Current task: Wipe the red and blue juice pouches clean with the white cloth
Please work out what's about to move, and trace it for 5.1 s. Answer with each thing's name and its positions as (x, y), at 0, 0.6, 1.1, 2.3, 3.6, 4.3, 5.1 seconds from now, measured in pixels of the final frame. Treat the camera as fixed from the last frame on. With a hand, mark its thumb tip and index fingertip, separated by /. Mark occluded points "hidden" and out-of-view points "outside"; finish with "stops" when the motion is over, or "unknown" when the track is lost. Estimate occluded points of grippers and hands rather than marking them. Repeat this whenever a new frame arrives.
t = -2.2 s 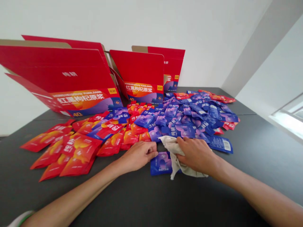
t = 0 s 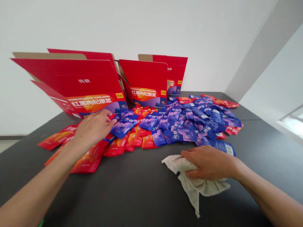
white cloth: (192, 178) (186, 177) (184, 176) (176, 172) (190, 180) (185, 177) (210, 211)
blue juice pouch: hidden (177, 115) (178, 113) (162, 177) (118, 126) stops
blue juice pouch: hidden hidden hidden hidden (169, 126) (170, 129) (163, 182)
left hand: (124, 119)/(120, 115) (177, 123)/(176, 116) (176, 117)/(175, 115) (160, 170)/(156, 176) (119, 123)/(116, 118) (174, 136)/(174, 130) (149, 198)/(157, 187)
right hand: (189, 174)/(183, 161) (183, 175)/(178, 161) (182, 175)/(177, 161) (177, 169)/(175, 160) (187, 172)/(184, 161) (184, 173)/(183, 162) (202, 203)/(192, 183)

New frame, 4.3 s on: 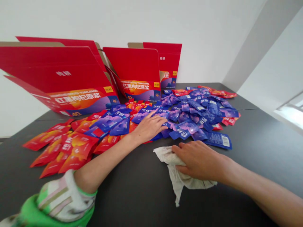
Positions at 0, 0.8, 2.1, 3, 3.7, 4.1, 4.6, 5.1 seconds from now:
white cloth: (179, 171) (202, 205) (147, 187) (163, 178) (159, 183) (151, 186) (157, 178) (152, 186)
blue juice pouch: (163, 123) (155, 178) (139, 185) (145, 179) (143, 181) (136, 183) (143, 176) (140, 177)
left hand: (168, 130)/(168, 123) (141, 194)/(149, 182) (150, 196)/(149, 154) (148, 194)/(150, 152) (148, 194)/(149, 152) (147, 193)/(148, 152) (147, 181)/(148, 167) (146, 181)/(150, 161)
right hand: (178, 167)/(177, 156) (194, 197)/(185, 177) (153, 181)/(153, 166) (162, 174)/(160, 161) (159, 176)/(158, 162) (153, 180)/(153, 166) (157, 173)/(158, 161) (158, 179)/(157, 163)

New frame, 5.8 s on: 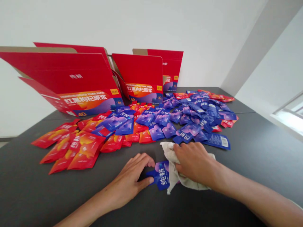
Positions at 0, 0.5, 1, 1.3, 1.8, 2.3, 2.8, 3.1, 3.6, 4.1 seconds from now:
white cloth: (178, 168) (164, 174) (160, 181) (168, 180) (160, 188) (165, 188) (186, 145) (187, 152) (169, 182) (168, 182)
blue juice pouch: (162, 175) (152, 176) (148, 173) (155, 178) (146, 174) (151, 178) (172, 175) (150, 162) (124, 114) (126, 114)
left hand: (153, 178)/(155, 171) (151, 179)/(154, 166) (152, 179)/(154, 168) (152, 179)/(155, 168) (151, 179)/(153, 170) (151, 179)/(153, 171) (166, 194)/(165, 168) (146, 175)/(146, 157) (123, 120)/(117, 108) (170, 126)/(166, 114)
right hand: (175, 165)/(174, 155) (169, 169)/(168, 158) (169, 178)/(166, 165) (172, 179)/(170, 164) (168, 183)/(165, 168) (171, 185)/(166, 169) (181, 137)/(184, 132) (183, 146)/(184, 139) (170, 185)/(167, 171) (168, 187)/(165, 169)

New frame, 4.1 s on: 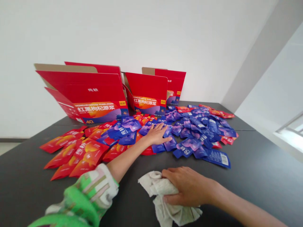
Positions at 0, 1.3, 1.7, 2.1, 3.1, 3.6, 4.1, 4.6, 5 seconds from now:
white cloth: (167, 198) (175, 213) (152, 194) (151, 199) (157, 193) (154, 187) (152, 182) (167, 185) (165, 185)
blue juice pouch: (162, 131) (142, 203) (141, 196) (140, 196) (146, 192) (152, 180) (142, 192) (150, 186) (149, 186)
left hand: (172, 139)/(168, 127) (147, 208)/(154, 181) (153, 202)/(157, 173) (152, 203)/(153, 159) (155, 205)/(155, 161) (153, 200)/(157, 163) (151, 216)/(154, 165) (152, 205)/(153, 160) (153, 204)/(154, 160)
right hand: (166, 204)/(165, 184) (176, 217)/(174, 199) (155, 196)/(156, 180) (153, 194)/(155, 178) (159, 184)/(160, 173) unknown

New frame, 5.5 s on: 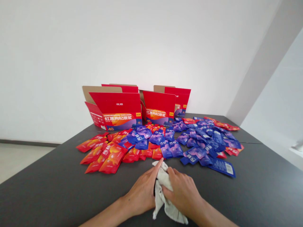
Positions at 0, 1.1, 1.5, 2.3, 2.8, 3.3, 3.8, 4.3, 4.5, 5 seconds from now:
white cloth: (164, 191) (182, 180) (181, 179) (192, 174) (175, 185) (176, 177) (175, 177) (173, 177) (177, 173) (187, 168)
blue juice pouch: (156, 188) (142, 133) stops
blue juice pouch: (158, 139) (158, 139) (155, 137) (165, 144) (165, 179) (166, 177) (166, 178) (165, 179) (167, 174) (158, 160)
left hand: (164, 198)/(163, 160) (140, 139)/(137, 128) (161, 143)/(161, 129) (164, 155)/(162, 139) (172, 190)/(176, 172) (170, 189)/(174, 173) (170, 188)/(173, 171) (170, 187)/(173, 171) (170, 184)/(172, 171) unknown
right hand: (169, 184)/(169, 175) (182, 174)/(183, 164) (183, 174)/(183, 164) (190, 165)/(191, 161) (174, 177)/(176, 173) (175, 175)/(176, 168) (175, 174)/(176, 166) (173, 173)/(175, 166) (178, 170)/(180, 164) (187, 162)/(191, 159)

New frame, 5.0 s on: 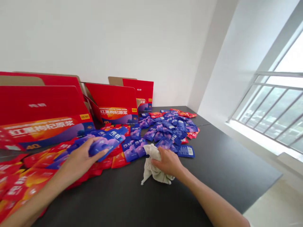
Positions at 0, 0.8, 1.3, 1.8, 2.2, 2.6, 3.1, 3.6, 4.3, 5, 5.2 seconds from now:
white cloth: (154, 166) (152, 169) (153, 172) (154, 171) (155, 171) (162, 169) (163, 171) (134, 200) (141, 193) (146, 189) (146, 188)
blue juice pouch: (118, 171) (101, 153) stops
blue juice pouch: hidden hidden hidden hidden (166, 131) (154, 133) (140, 191) (136, 193) (130, 196) (133, 195) (133, 194)
right hand: (153, 161)/(158, 156) (153, 164)/(155, 158) (154, 165)/(156, 158) (154, 164)/(156, 158) (154, 165)/(157, 158) (161, 161)/(163, 154) (158, 166)/(162, 161) (140, 189)/(143, 179) (142, 185)/(146, 177) (145, 181)/(147, 173) (145, 180)/(146, 170)

